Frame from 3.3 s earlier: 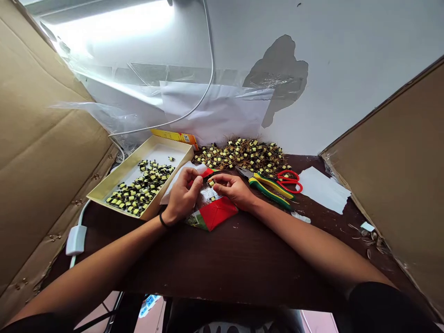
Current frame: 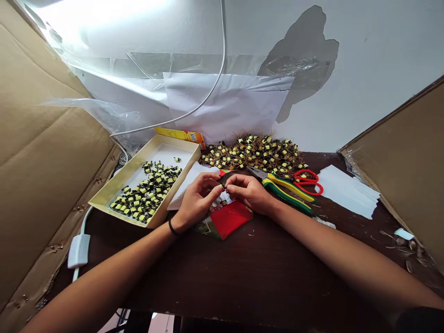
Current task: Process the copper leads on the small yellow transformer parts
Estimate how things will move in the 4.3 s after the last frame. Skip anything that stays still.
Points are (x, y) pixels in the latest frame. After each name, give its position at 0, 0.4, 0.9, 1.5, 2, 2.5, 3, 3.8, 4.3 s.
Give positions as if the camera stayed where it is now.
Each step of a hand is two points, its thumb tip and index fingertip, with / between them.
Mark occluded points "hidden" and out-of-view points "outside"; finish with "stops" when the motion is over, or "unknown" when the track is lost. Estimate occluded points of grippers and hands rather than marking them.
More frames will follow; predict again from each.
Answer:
right hand: (225, 188)/(226, 189) (226, 189)/(228, 187) (224, 188)/(227, 189) (225, 188)/(227, 191) (223, 190)/(227, 193) (222, 188)/(229, 193) (224, 189)/(227, 195) (228, 190)/(226, 196) (223, 197)/(221, 202)

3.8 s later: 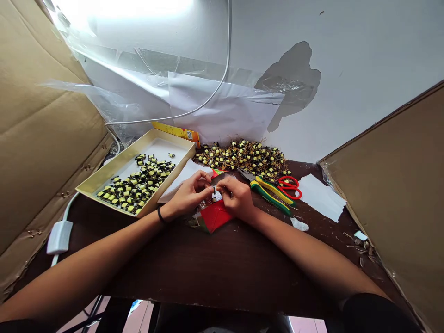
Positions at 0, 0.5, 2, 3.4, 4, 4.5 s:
left hand: (219, 190)/(210, 185) (217, 187)/(208, 183) (218, 188)/(212, 183) (211, 184)/(207, 181) (214, 183)/(208, 180) (216, 185)/(210, 180)
right hand: (219, 188)/(216, 194) (213, 194)/(210, 199) (215, 189)/(215, 178) (212, 189)/(213, 191) (213, 192)/(210, 196) (214, 188)/(216, 193)

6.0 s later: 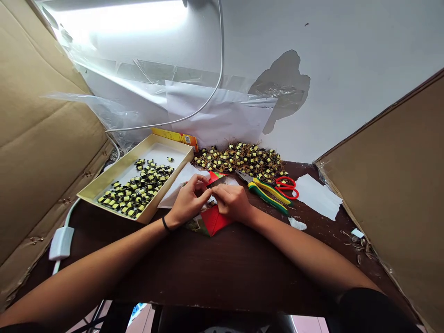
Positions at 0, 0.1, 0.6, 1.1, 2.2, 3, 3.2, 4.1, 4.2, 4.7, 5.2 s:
left hand: (213, 190)/(208, 186) (212, 188)/(207, 185) (214, 186)/(209, 181) (214, 187)/(210, 182) (214, 187)/(210, 179) (212, 186)/(213, 178) stops
right hand: (215, 193)/(210, 196) (214, 193)/(210, 196) (215, 183)/(216, 177) (213, 189)/(214, 180) (213, 189)/(211, 184) (214, 184)/(210, 183) (216, 184)/(213, 183) (218, 183)/(219, 189) (217, 184)/(218, 190) stops

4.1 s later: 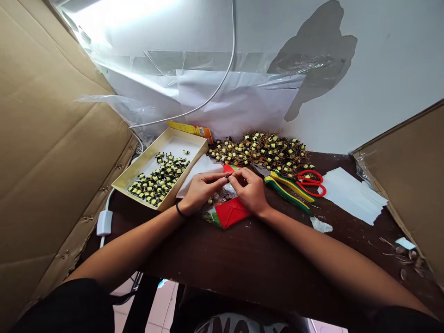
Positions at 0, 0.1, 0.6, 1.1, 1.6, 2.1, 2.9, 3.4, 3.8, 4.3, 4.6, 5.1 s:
small yellow transformer with copper leads: (228, 178) (228, 178) (225, 178) (225, 179) (225, 180) (225, 182) (225, 185) stops
left hand: (231, 180)/(231, 174) (230, 180)/(230, 175) (226, 179)/(227, 175) (226, 178)/(227, 174) (226, 179)/(226, 176) (228, 181)/(228, 176) (231, 185)/(226, 187) (222, 182)/(222, 188) (223, 182)/(221, 190) stops
right hand: (231, 176)/(232, 183) (230, 177)/(230, 184) (229, 178)/(230, 185) (230, 180)/(232, 187) (229, 182)/(231, 188) (228, 184)/(227, 187) (223, 187)/(222, 180) stops

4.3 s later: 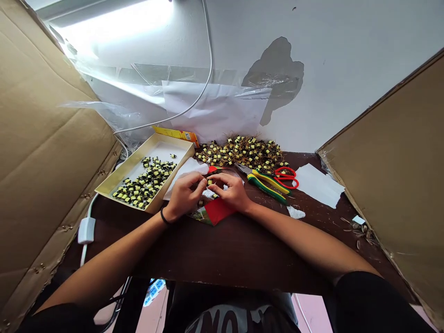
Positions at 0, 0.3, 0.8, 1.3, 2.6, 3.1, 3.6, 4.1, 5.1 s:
left hand: (207, 180)/(206, 188) (206, 180)/(206, 188) (206, 180)/(206, 189) (210, 180)/(206, 192) (208, 180)/(203, 189) (206, 179)/(202, 186) (210, 181)/(208, 178) (211, 182)/(211, 178) (211, 180)/(214, 175)
right hand: (207, 186)/(205, 181) (207, 186)/(205, 180) (208, 186)/(206, 180) (208, 186)/(208, 181) (207, 186)/(207, 180) (210, 181)/(212, 176) (204, 185)/(203, 179) (255, 186)/(258, 175) (267, 194)/(266, 191)

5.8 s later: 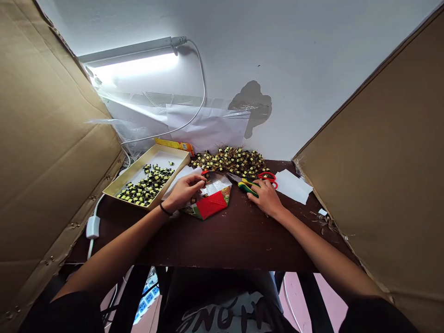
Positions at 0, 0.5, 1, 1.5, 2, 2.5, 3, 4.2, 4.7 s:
green and yellow handled pliers: (247, 185) (234, 184) (233, 184) (233, 181) (233, 182) stops
right hand: (249, 192)/(250, 191) (240, 189)/(245, 194) (239, 185)/(245, 189) (235, 182)/(243, 187) (236, 183)/(244, 188) (237, 183)/(240, 189) (237, 183)/(243, 189) (233, 188)/(236, 191) (234, 190)/(240, 188)

